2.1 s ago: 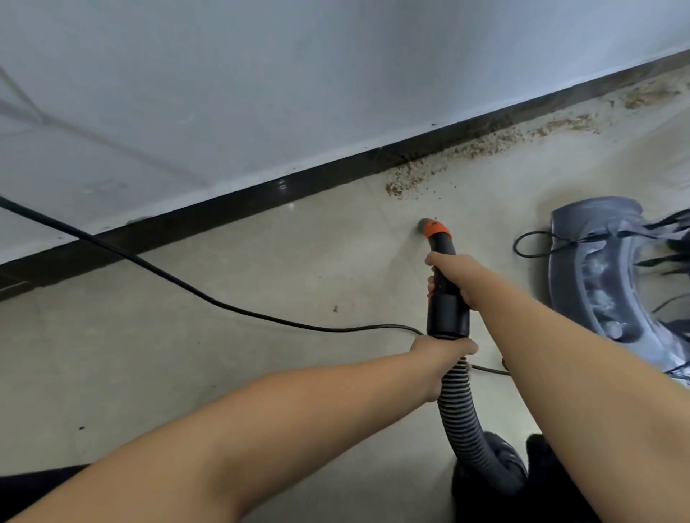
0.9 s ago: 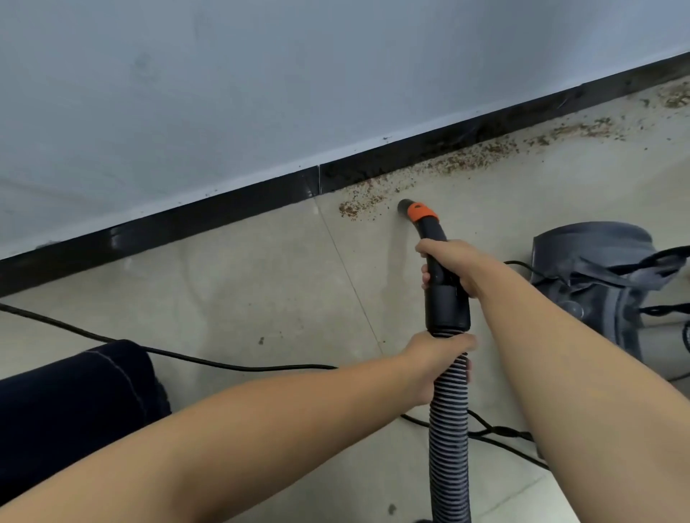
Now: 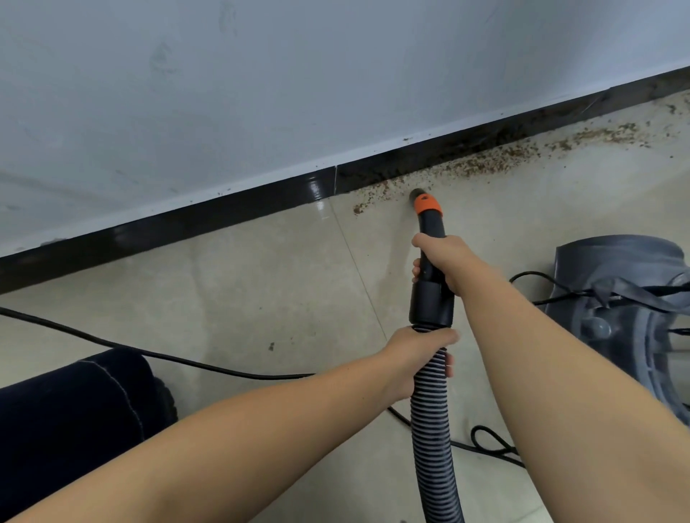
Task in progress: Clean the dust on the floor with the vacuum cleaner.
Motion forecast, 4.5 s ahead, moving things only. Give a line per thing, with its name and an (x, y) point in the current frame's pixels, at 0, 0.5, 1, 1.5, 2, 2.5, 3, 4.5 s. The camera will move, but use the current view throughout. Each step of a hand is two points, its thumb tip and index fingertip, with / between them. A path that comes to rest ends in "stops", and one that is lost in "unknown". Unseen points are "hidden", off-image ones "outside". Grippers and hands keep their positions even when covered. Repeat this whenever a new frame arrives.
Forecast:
black vacuum hose with orange-collared nozzle: (431, 302) (446, 296) (405, 320) (420, 288) (444, 271) (420, 292) (390, 310) (432, 266)
left hand: (458, 337)/(449, 342) (477, 332)/(468, 337) (443, 351)/(438, 356) (444, 320)/(436, 325) (466, 302)/(456, 305) (445, 324)/(436, 325) (417, 341)/(412, 345) (450, 301)/(441, 303)
right hand: (413, 244)/(420, 249) (411, 241)/(417, 246) (369, 263)/(375, 264) (407, 232)/(413, 232) (427, 218)/(432, 223) (393, 237)/(398, 241) (357, 253)/(363, 256) (430, 214)/(435, 219)

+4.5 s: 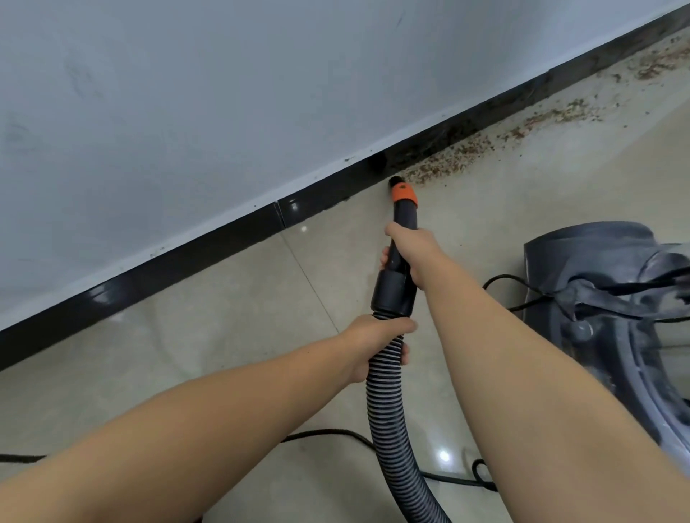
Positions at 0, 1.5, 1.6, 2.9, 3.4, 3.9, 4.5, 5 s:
black vacuum hose with orange-collared nozzle: (394, 291) (410, 236) (410, 234) (427, 236) (441, 265) (432, 276) (432, 234) (454, 265)
left hand: (418, 328)/(408, 332) (422, 267)/(411, 271) (422, 264)/(410, 268) (441, 266)/(432, 269) (459, 298)/(448, 301) (451, 308)/(441, 312) (450, 264)/(439, 269) (469, 297)/(458, 302)
right hand: (384, 234)/(390, 239) (412, 186)/(419, 193) (414, 185)/(419, 192) (430, 186)/(436, 193) (437, 211)/(442, 217) (426, 220)/(432, 224) (427, 185)/(434, 189) (456, 213)/(462, 218)

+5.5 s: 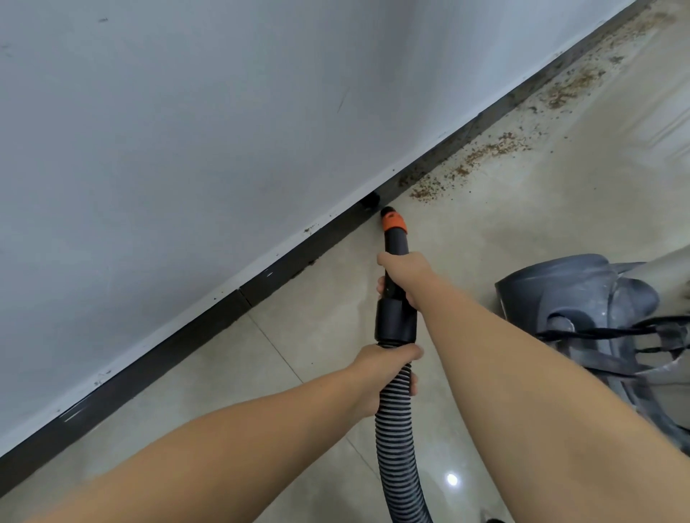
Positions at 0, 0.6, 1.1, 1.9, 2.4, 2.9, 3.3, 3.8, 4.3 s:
black vacuum hose with orange-collared nozzle: (396, 320) (436, 375) outside hidden hidden hidden hidden hidden hidden
left hand: (425, 353)/(416, 360) (482, 429)/(469, 434) unknown
right hand: (377, 262)/(386, 265) (403, 309)/(412, 310) (412, 253)/(429, 257) unknown

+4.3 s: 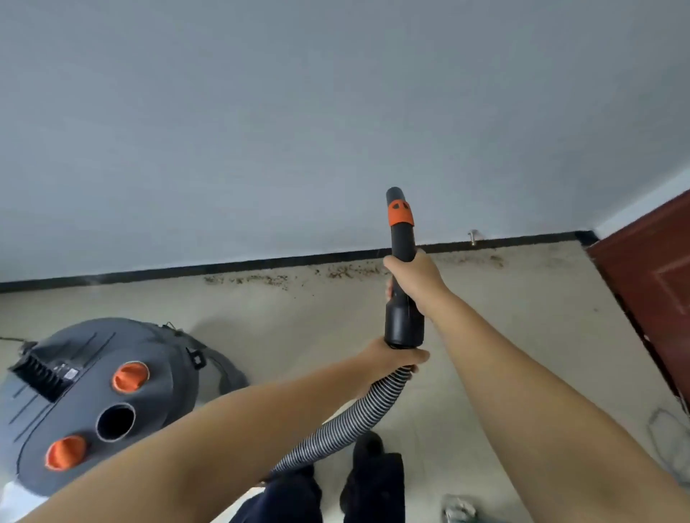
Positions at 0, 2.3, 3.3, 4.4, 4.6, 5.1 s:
black vacuum hose with orange-collared nozzle: (404, 321) (269, 305) (249, 303) (274, 299) (273, 294) (253, 297)
left hand: (429, 358)/(417, 352) (282, 302)/(283, 310) (263, 301)/(262, 307) (286, 295)/(287, 304) (286, 294)/(284, 300) (267, 296)/(266, 301)
right hand: (388, 267)/(393, 263) (246, 305)/(249, 303) (227, 300)/(229, 299) (253, 300)/(255, 297) (253, 292)/(255, 288) (231, 294)/(234, 292)

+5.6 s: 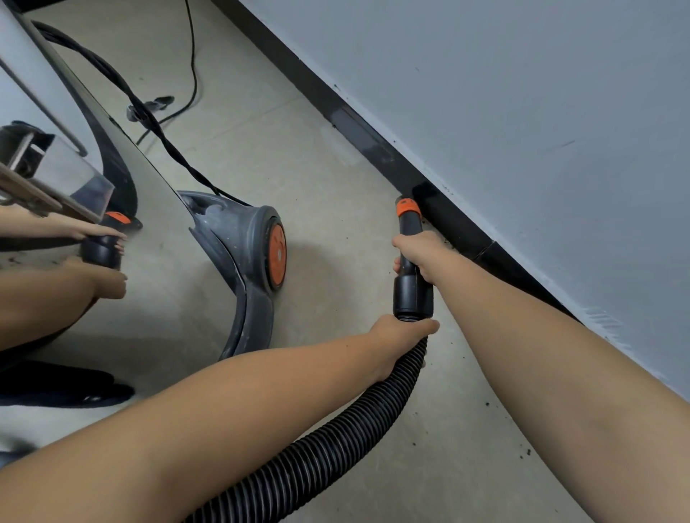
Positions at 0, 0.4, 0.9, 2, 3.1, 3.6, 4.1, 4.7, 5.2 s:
black vacuum hose with orange-collared nozzle: (413, 295) (449, 328) (479, 367) (414, 329) (395, 342) (414, 477) (378, 510) (408, 490) outside
left hand: (439, 327)/(425, 333) (481, 370)/(462, 375) (515, 422)/(492, 422) (456, 355)/(443, 368) unknown
right hand: (393, 244)/(398, 247) (426, 273)/(434, 275) (451, 304)/(460, 304) (364, 281)/(374, 282) (342, 303)/(351, 300) (406, 391)/(416, 383) (391, 425)/(404, 418) (417, 409)/(427, 401) (441, 444)/(452, 440)

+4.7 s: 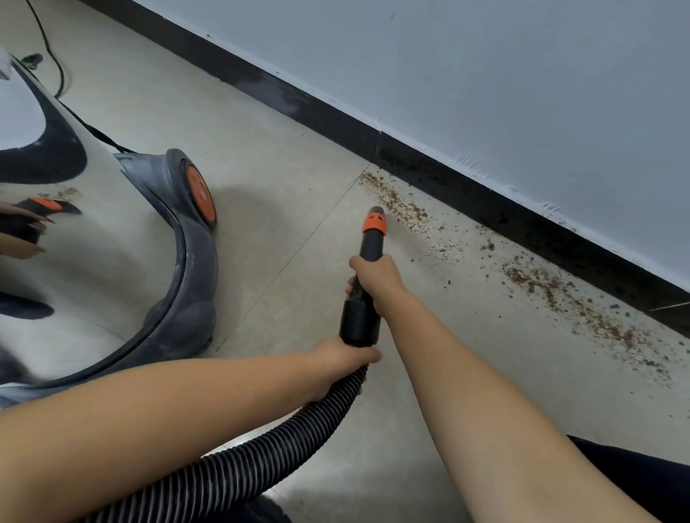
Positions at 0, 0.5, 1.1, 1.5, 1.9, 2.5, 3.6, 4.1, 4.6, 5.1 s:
black vacuum hose with orange-collared nozzle: (360, 321) (376, 341) (375, 390) (376, 352) (416, 351) (426, 335) (405, 303) (363, 283) (399, 284) (395, 263)
left hand: (381, 358)/(368, 356) (391, 383)/(379, 376) (379, 440)/(367, 430) (389, 397)/(376, 392) (424, 394)/(414, 388) (436, 375)/(424, 367) (420, 341)/(408, 336) (381, 315)/(371, 315) (414, 316)/(403, 314) (416, 292)/(406, 291)
right hand: (352, 265)/(360, 261) (376, 283)/(385, 280) (394, 329)/(400, 329) (381, 293)/(387, 294) (425, 294)/(430, 296) (433, 281)/(440, 283) (398, 251)/(404, 253) (354, 231)/(361, 232) (396, 234)/(402, 236) (379, 215)/(386, 217)

